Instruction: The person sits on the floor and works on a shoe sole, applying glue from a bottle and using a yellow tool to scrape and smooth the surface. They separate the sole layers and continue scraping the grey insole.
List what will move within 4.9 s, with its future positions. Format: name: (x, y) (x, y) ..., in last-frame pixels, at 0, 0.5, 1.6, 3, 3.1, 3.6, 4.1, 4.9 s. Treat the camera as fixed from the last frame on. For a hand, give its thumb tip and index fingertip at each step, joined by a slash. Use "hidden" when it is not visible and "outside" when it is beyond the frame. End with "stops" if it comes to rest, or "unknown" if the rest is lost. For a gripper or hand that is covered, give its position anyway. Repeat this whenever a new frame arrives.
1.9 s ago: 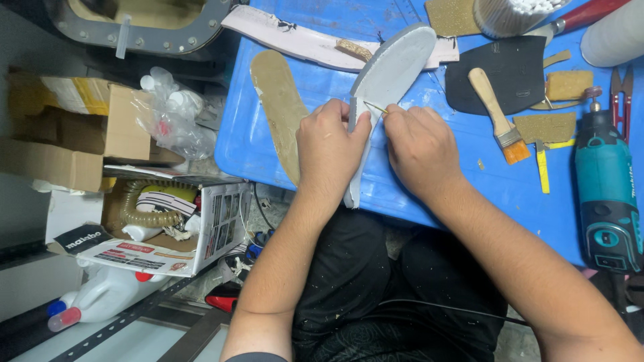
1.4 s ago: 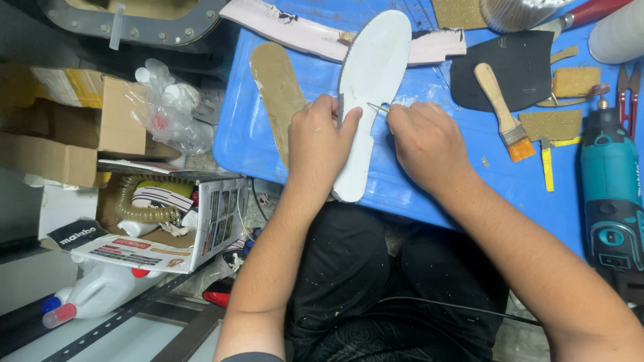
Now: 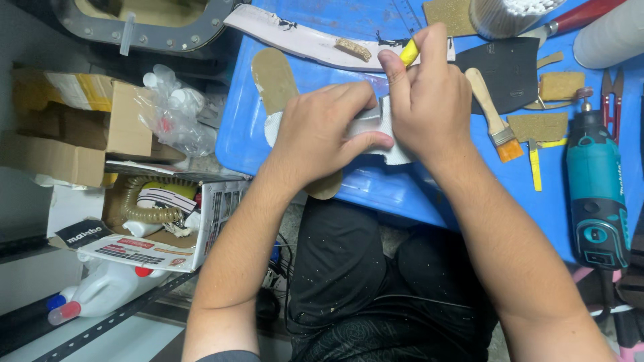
grey and white shoe sole: (374, 126) (385, 114) (390, 93) (415, 64) (421, 52) (382, 108) (388, 86) (382, 72)
tool with thick yellow handle: (410, 51) (422, 33) outside hidden hidden (405, 9) (442, 10) (429, 91)
left hand: (394, 145)/(366, 108) (384, 122)/(372, 124) (397, 109)/(383, 85) (410, 88)/(389, 72) (411, 77)/(390, 63) (390, 150)/(375, 124) (403, 115)/(367, 120) (372, 93)/(362, 83)
right hand: (384, 56)/(412, 52) (403, 20)/(413, 40) outside outside outside/(423, 4) (395, 20)/(413, 8) outside/(431, 14) (472, 13)/outside

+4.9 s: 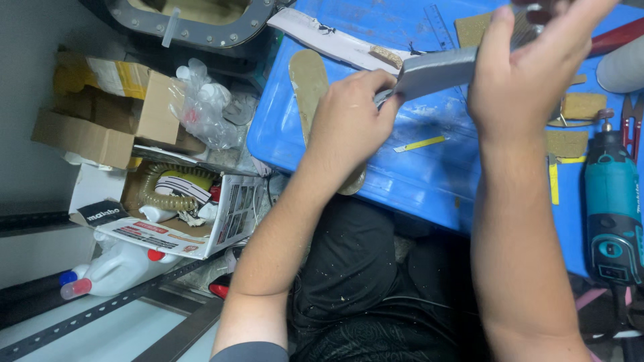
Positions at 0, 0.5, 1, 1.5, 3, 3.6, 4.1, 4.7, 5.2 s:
grey and white shoe sole: (413, 78) (402, 99) (404, 117) (409, 116) (409, 118) (405, 116) (399, 116) (406, 129) (382, 164)
tool with thick yellow handle: (452, 102) (441, 144) (464, 145) (444, 146) (429, 152) (426, 149) (429, 147) (456, 131) (423, 125)
thin yellow craft knife: (421, 144) (423, 153) (445, 141) (436, 124) (427, 131) (423, 124) (422, 133) hidden hidden
left hand: (400, 97)/(392, 88) (395, 103)/(397, 78) (391, 139)/(423, 78) (393, 138)/(434, 82) (395, 143)/(428, 83) (390, 139)/(421, 77) (389, 138)/(413, 74) (401, 156)/(373, 103) (391, 186)/(371, 149)
right hand: (504, 30)/(539, 4) (425, 161)/(443, 144) (439, 147)/(462, 146) (425, 135)/(444, 142) (419, 146)/(432, 149) (414, 139)/(426, 143) (419, 144)/(434, 147) (429, 124)/(453, 113) (398, 153)/(421, 130)

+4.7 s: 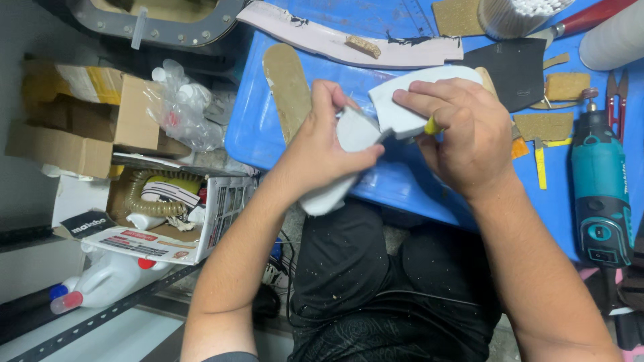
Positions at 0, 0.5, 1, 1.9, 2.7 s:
grey and white shoe sole: (382, 126) (360, 164) (363, 183) (337, 208) (301, 184)
tool with thick yellow handle: (432, 126) (401, 120) (394, 135) (375, 194) (466, 120)
left hand: (381, 153)/(349, 99) (370, 187)/(347, 149) (352, 194)/(341, 178) (374, 234)/(347, 205) (299, 145)/(284, 127)
right hand: (406, 119)/(426, 107) (377, 150)/(399, 125) (376, 174)/(387, 148) (347, 209)/(384, 186) (405, 178)/(459, 129)

